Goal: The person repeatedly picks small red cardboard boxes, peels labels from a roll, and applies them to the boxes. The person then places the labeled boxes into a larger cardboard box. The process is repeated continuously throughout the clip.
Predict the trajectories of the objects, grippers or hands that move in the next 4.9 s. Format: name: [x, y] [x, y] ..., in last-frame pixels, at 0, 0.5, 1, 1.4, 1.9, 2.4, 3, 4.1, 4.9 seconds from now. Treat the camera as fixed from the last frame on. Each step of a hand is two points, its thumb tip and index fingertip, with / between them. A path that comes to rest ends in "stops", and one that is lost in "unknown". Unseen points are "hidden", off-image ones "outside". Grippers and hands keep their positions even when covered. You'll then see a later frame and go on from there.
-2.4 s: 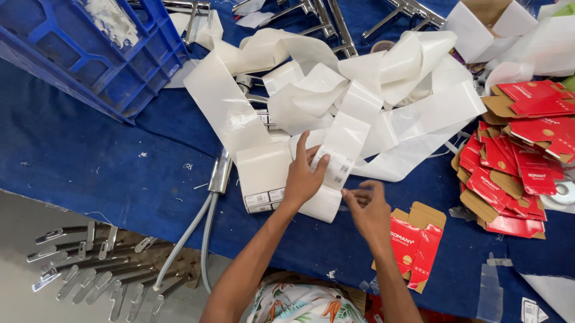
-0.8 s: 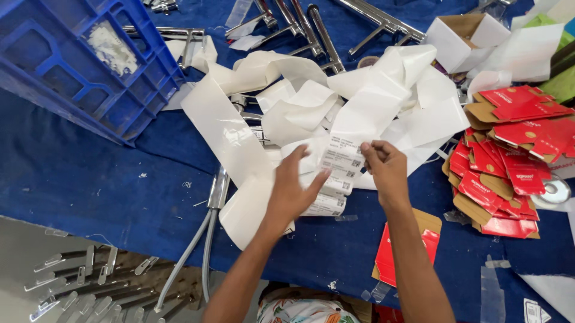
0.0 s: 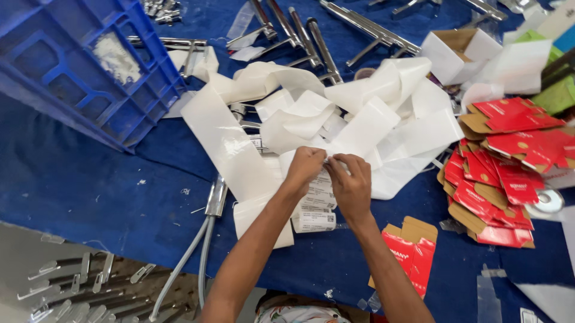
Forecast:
wide white label roll: [266, 208] [266, 208] [266, 208] [266, 208] [266, 208] [269, 209] [255, 190] [276, 198] [276, 198]
flat red cardboard box: [407, 256] [407, 256] [407, 256] [415, 268] [413, 257] [393, 261] [393, 261] [403, 262] [399, 258]
long white printed label: [325, 162] [336, 165] [447, 269] [434, 278] [432, 265] [405, 270] [405, 270] hidden hidden
small black-bordered label: hidden hidden hidden hidden hidden hidden [247, 212] [464, 255] [410, 233]
left hand: [323, 153]/[320, 166] [328, 153]/[330, 162] [384, 198]/[372, 179] [409, 290]/[414, 272] [385, 293]/[389, 273] [238, 239]/[231, 223] [238, 195]/[255, 202] [436, 281]/[436, 243] [432, 272]/[437, 259]
right hand: [327, 167]/[330, 158] [337, 168]/[339, 161] [451, 260]/[452, 255] [433, 263]/[461, 262] [402, 301]/[433, 274] [286, 215]/[286, 209] [251, 226]/[244, 212] [468, 254]/[467, 254] [406, 234]/[424, 233]

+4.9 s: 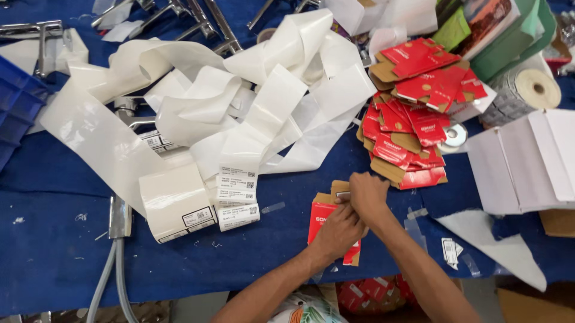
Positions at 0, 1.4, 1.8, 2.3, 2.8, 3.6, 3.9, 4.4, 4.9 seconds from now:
flat red cardboard box: hidden hidden [407, 171] [345, 224] [343, 216] [432, 266] [356, 215] [335, 210] [329, 224]
flat red cardboard box: hidden hidden hidden hidden [312, 207] [333, 201] [323, 195] hidden hidden
left hand: [364, 229]/[366, 216] [218, 236]/[216, 230] [241, 244]/[240, 237] [323, 221]/[320, 213] [313, 217]/[308, 205] [312, 204]/[298, 188] [308, 228]/[302, 199] [325, 231]/[307, 203] [242, 236]/[233, 220]
right hand: [340, 197]/[355, 192] [416, 218]/[435, 211] [402, 190]/[406, 163] [386, 270]/[371, 241] [391, 254]/[393, 237] [469, 256]/[492, 250] [372, 188]/[379, 174] [333, 185]/[345, 169] [295, 203]/[301, 194]

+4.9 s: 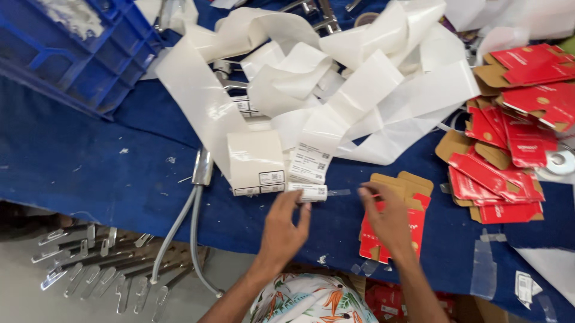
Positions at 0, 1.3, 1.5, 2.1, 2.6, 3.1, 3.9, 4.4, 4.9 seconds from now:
long white printed label: [314, 152] [361, 186] [404, 219] [384, 224] [371, 219] [371, 219] [371, 219] hidden hidden
small black-bordered label: hidden hidden hidden hidden hidden [263, 179] [273, 204] [439, 224] [381, 189]
left hand: [309, 207]/[304, 190] [299, 133]/[294, 130] [346, 186]/[341, 176] [364, 265]/[371, 258] [306, 197]/[305, 189] [255, 174]/[246, 172] [242, 164]/[225, 156] [392, 220]/[390, 191] [383, 217]/[385, 205]
right hand: [365, 190]/[370, 183] [366, 190]/[375, 184] [407, 211]/[421, 200] [382, 210]/[409, 204] [345, 210]/[363, 184] [266, 189]/[263, 172] [287, 208]/[286, 202] [442, 219]/[455, 205] [384, 188]/[394, 171]

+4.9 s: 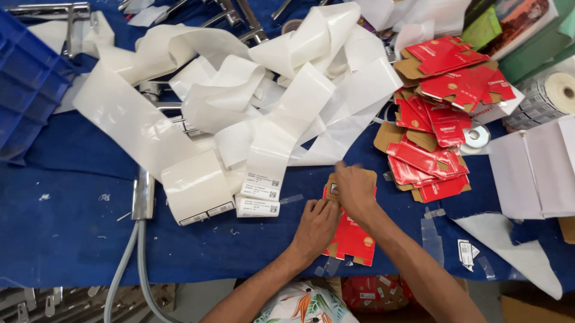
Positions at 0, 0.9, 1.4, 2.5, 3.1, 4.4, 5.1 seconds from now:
flat red cardboard box: [351, 220] [462, 315] hidden hidden hidden hidden hidden
flat red cardboard box: hidden [344, 206] [352, 214] [352, 214] [352, 214] [346, 213] [353, 216]
small black-bordered label: [334, 189] [476, 286] hidden hidden hidden hidden hidden
long white printed label: [262, 180] [262, 180] [262, 180] [254, 176] [259, 183] [363, 220] [368, 222]
left hand: [338, 217]/[338, 206] [352, 219]/[353, 211] [277, 209]/[274, 201] [250, 162]/[249, 165] [253, 161]/[252, 164] [330, 244]/[330, 224] [174, 207]/[181, 213]
right hand: [336, 188]/[343, 171] outside/[482, 308] [449, 270]/[451, 270] [254, 190]/[252, 179] [258, 192]/[257, 186] [353, 249]/[374, 229] [190, 230]/[182, 215]

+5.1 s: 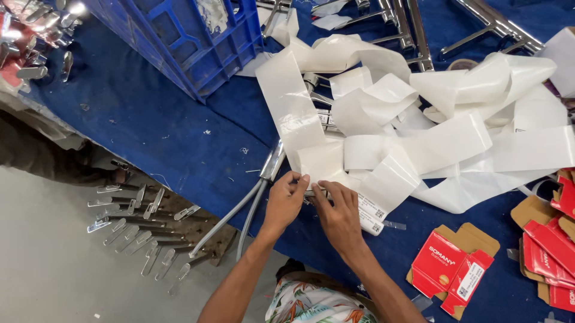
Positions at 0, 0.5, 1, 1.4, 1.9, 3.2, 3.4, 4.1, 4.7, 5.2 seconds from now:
flat red cardboard box: [452, 267] [452, 267] [446, 263] [444, 256] [455, 270] hidden hidden hidden hidden hidden
small stack of flat red boxes: hidden hidden outside outside outside outside [538, 278] [507, 268] [464, 261] [473, 278]
small black-bordered label: [311, 190] [409, 229] [536, 271] [484, 241] [510, 259] hidden hidden hidden hidden hidden
left hand: [306, 177]/[306, 185] [356, 193]/[349, 187] [493, 297]/[507, 268] [490, 280]/[497, 272] [498, 274]/[515, 272] [500, 287]/[523, 285] [463, 280]/[483, 279] [461, 281]/[455, 254] [442, 232]/[435, 222] [436, 229]/[436, 218]
right hand: [314, 201]/[316, 185] [418, 239]/[423, 235] [541, 272]/[543, 270] [478, 237]/[514, 238] [523, 297]/[532, 295] outside [495, 306]/[530, 284] [509, 301]/[518, 273] [441, 296]/[490, 267] [510, 293]/[510, 285]

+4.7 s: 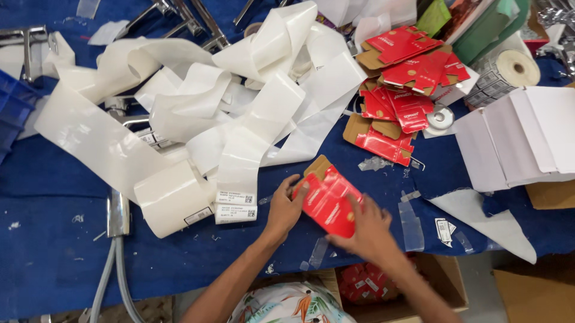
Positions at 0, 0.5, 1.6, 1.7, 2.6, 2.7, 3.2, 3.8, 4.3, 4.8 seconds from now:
wide white label roll: [174, 198] [174, 198] [174, 198] [174, 198] [174, 198] [174, 198] [174, 198] [174, 198] [178, 186] [188, 182]
small stack of flat red boxes: [329, 199] [340, 208] [333, 216] [333, 216] [333, 216] [333, 216] [328, 209] [339, 221] [336, 219] [309, 226]
long white printed label: [236, 197] [236, 197] [229, 185] [228, 186] [357, 211] [354, 216] [350, 211] [360, 224] [357, 223] [332, 235]
left hand: [306, 185]/[301, 178] [300, 185]/[299, 175] [232, 178]/[233, 180] [229, 177]/[233, 181] [290, 200]/[285, 188] [322, 219]/[320, 204] [330, 227]/[330, 208] [191, 228]/[159, 222] [182, 211]/[172, 207] [173, 204]/[178, 198]
right hand: [331, 235]/[352, 189] [369, 201]/[369, 194] [235, 197]/[232, 182] [233, 197]/[230, 181] [354, 201]/[359, 184] [352, 207]/[360, 195] [352, 227]/[366, 205] [358, 218]/[366, 211] [367, 243]/[367, 219] [234, 211]/[229, 190]

